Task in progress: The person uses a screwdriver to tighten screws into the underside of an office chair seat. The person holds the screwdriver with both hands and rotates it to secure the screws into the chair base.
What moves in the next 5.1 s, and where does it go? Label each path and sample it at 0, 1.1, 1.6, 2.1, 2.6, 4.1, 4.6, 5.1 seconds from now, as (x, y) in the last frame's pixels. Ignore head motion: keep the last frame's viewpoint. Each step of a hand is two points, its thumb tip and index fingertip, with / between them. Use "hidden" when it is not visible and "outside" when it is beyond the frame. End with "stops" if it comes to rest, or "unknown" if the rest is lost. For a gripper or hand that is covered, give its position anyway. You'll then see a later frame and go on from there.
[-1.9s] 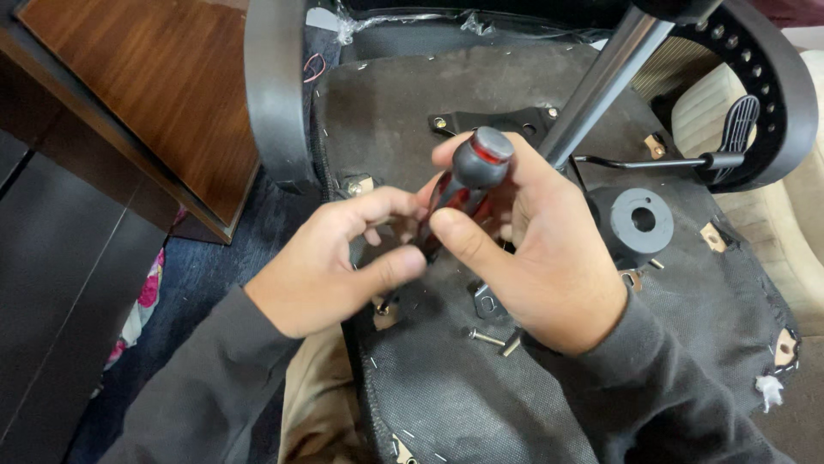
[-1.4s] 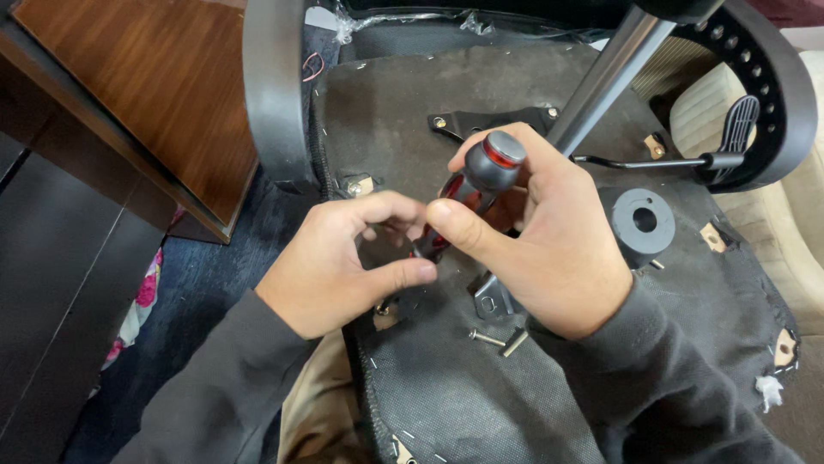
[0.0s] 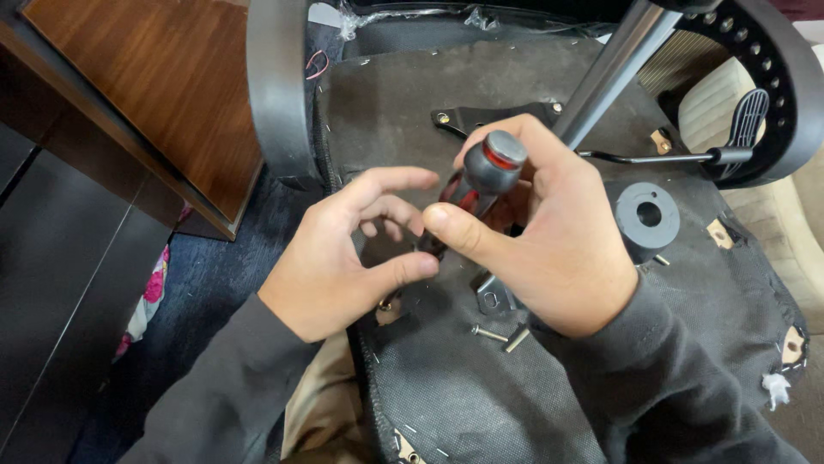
black and red screwdriver: (462, 200) (441, 192) (469, 183) (455, 190) (465, 199) (455, 198) (454, 194) (456, 188)
left hand: (427, 271)/(428, 185) (429, 272)/(429, 190) (428, 262)/(447, 195) (433, 260)/(453, 197) (433, 282)/(437, 235) (420, 270)/(431, 223) (423, 255)/(429, 225) (418, 247)/(438, 216)
right hand: (432, 215)/(457, 153) (428, 215)/(432, 144) (447, 201)/(445, 148) (457, 216)/(443, 143) (442, 218)/(444, 176) (436, 229)/(452, 171) (432, 223)/(437, 162) (445, 212)/(448, 153)

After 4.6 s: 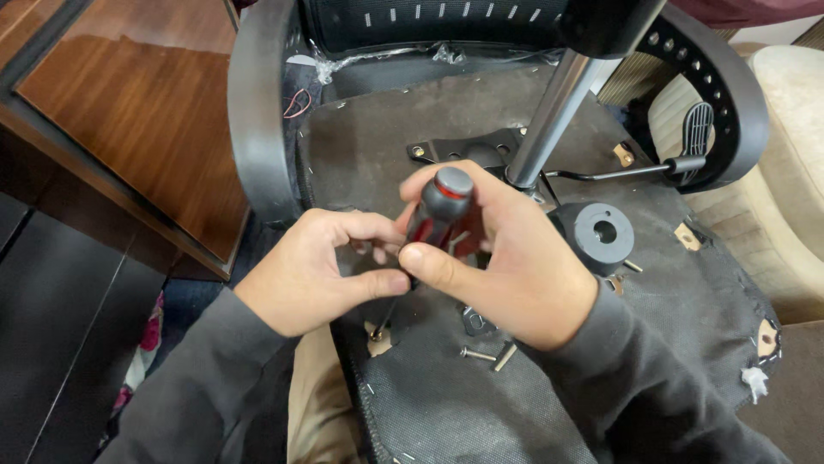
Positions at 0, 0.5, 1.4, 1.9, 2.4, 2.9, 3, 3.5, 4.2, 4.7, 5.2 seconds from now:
black and red screwdriver: (429, 228) (430, 222) (430, 229) (430, 224) (435, 223) (447, 224) (444, 226) (446, 218) (387, 248) (407, 240) (417, 240)
left hand: (406, 286)/(410, 256) (401, 279)/(418, 248) (405, 300)/(405, 266) (403, 281)/(421, 247) (416, 310)/(422, 251) (415, 297)/(418, 254) (414, 284)/(433, 247) (404, 284)/(416, 240) (395, 311)/(388, 293) (400, 305)/(401, 283) (408, 306)/(393, 271)
right hand: (409, 259)/(409, 201) (419, 247)/(418, 193) (411, 254)/(426, 210) (420, 248)/(420, 187) (418, 246)/(422, 191) (425, 243)/(436, 190) (428, 254)/(432, 173) (421, 225)/(434, 167) (392, 280)/(360, 205) (378, 274)/(370, 205) (385, 272)/(384, 217)

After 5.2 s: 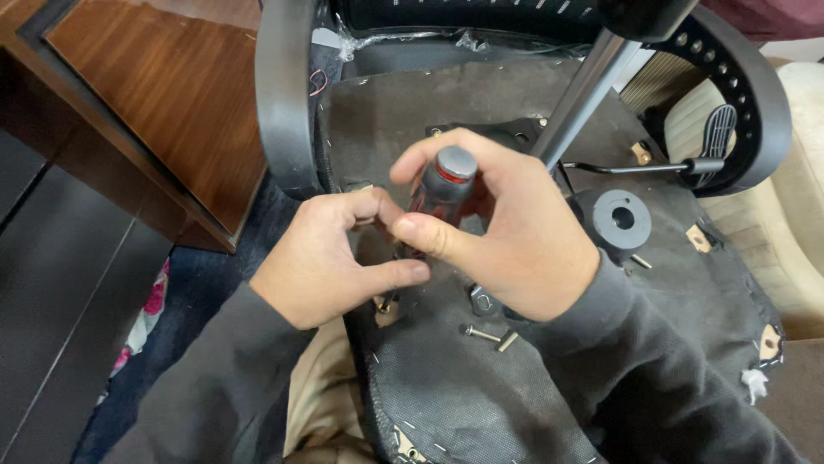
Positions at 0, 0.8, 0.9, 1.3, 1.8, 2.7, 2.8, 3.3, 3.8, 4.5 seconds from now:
black and red screwdriver: (436, 206) (423, 206) (412, 198) (407, 195) (409, 215) (428, 209) (432, 196) (430, 207) stops
left hand: (422, 271)/(409, 238) (417, 283)/(405, 248) (407, 273)/(416, 243) (400, 261)/(415, 232) (405, 277)/(394, 253) (419, 279)/(403, 234) (397, 271)/(410, 231) (409, 280)/(411, 245) (425, 284)/(406, 238) (402, 276)/(400, 234)
right hand: (404, 234)/(406, 180) (393, 235)/(392, 166) (406, 224)/(399, 146) (412, 219)/(398, 153) (378, 263)/(377, 165) (390, 237)/(401, 169) (412, 223)/(417, 136) (409, 233)/(402, 168) (399, 233)/(404, 181) (392, 224)/(399, 185)

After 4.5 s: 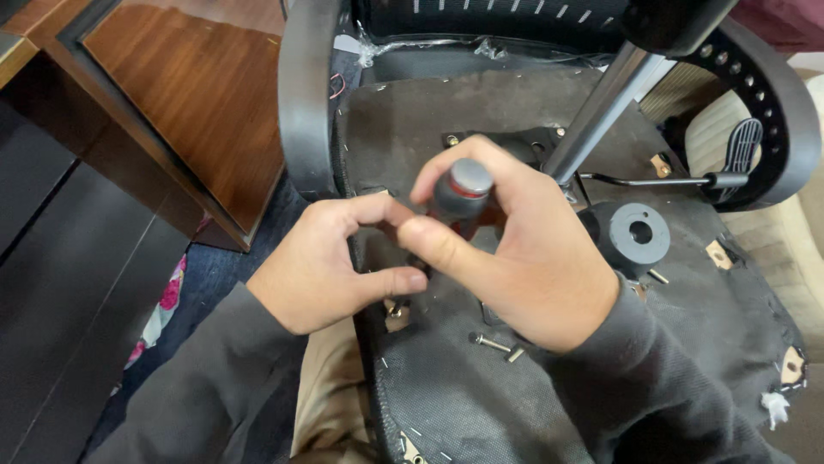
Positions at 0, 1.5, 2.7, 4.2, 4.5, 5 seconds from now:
black and red screwdriver: (449, 217) (446, 206) (451, 212) (436, 206) (453, 207) (455, 227)
left hand: (415, 285)/(412, 242) (430, 289)/(428, 248) (441, 280)/(452, 249) (437, 275)/(409, 228) (427, 280)/(435, 235) (438, 289)/(413, 238)
right hand: (406, 234)/(414, 195) (448, 213)/(434, 146) (425, 238)/(422, 178) (412, 241)/(420, 188) (445, 231)/(446, 168) (416, 247)/(426, 202)

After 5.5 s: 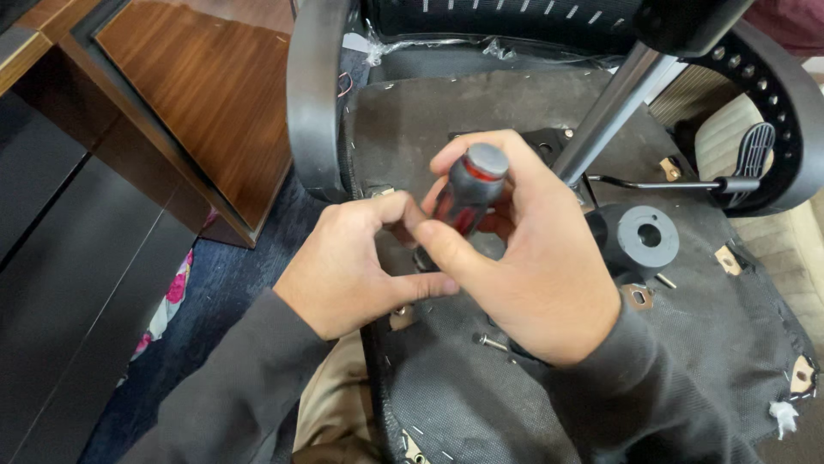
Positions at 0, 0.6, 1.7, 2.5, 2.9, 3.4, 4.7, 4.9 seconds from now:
black and red screwdriver: (460, 211) (473, 202) (465, 208) (471, 222) (544, 212) (469, 285) (465, 312) (471, 316)
left hand: (455, 285)/(428, 239) (442, 282)/(441, 247) (459, 281)/(443, 221) (403, 323)/(406, 302) (407, 323)/(401, 287) (403, 336)/(404, 317) (426, 323)/(398, 304) (408, 331)/(420, 306)
right hand: (428, 233)/(446, 175) (447, 219)/(459, 160) (428, 217)/(446, 159) (449, 199)/(468, 159) (504, 173)/(517, 142) (440, 307)/(436, 276) (446, 336)/(448, 305) (446, 336)/(448, 306)

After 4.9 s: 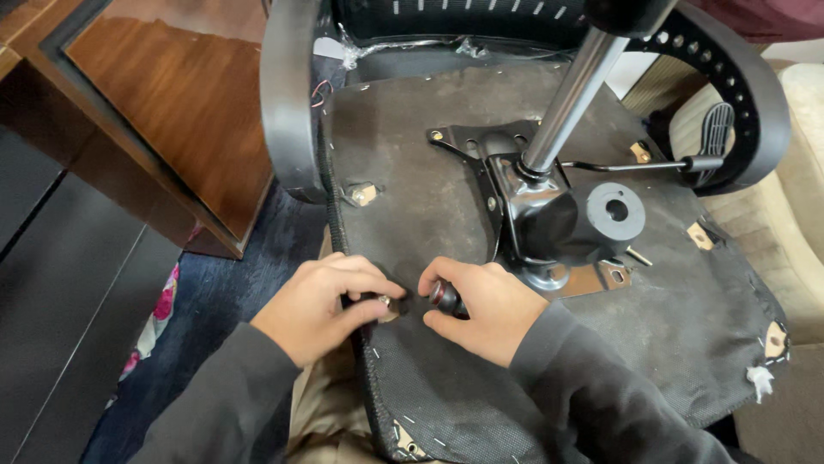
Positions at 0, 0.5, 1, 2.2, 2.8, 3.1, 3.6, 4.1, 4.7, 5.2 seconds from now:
black and red screwdriver: (449, 298) (429, 291) (404, 290) (397, 295) (386, 294) (395, 295) (392, 300) (384, 302) (392, 287) (465, 273)
silver screw: (385, 302) (386, 303) (381, 300) (378, 300) (367, 297) (373, 294) (373, 299) (364, 303) (374, 299) (435, 271)
left hand: (389, 316)/(399, 291) (398, 321)/(375, 295) (373, 313)/(376, 293) (379, 318)/(372, 294) (377, 317)/(373, 293) (376, 313)/(372, 298) (380, 313)/(359, 308) (375, 318)/(367, 305) (381, 314)/(377, 297) (413, 303)/(414, 280)
right hand: (427, 318)/(428, 290) (400, 309)/(408, 291) (370, 310)/(394, 295) (372, 312)/(392, 292) (383, 313)/(377, 291) (366, 308)/(389, 294) (370, 307)/(385, 298) (377, 318)/(368, 293) (391, 299)/(387, 289) (445, 277)/(458, 268)

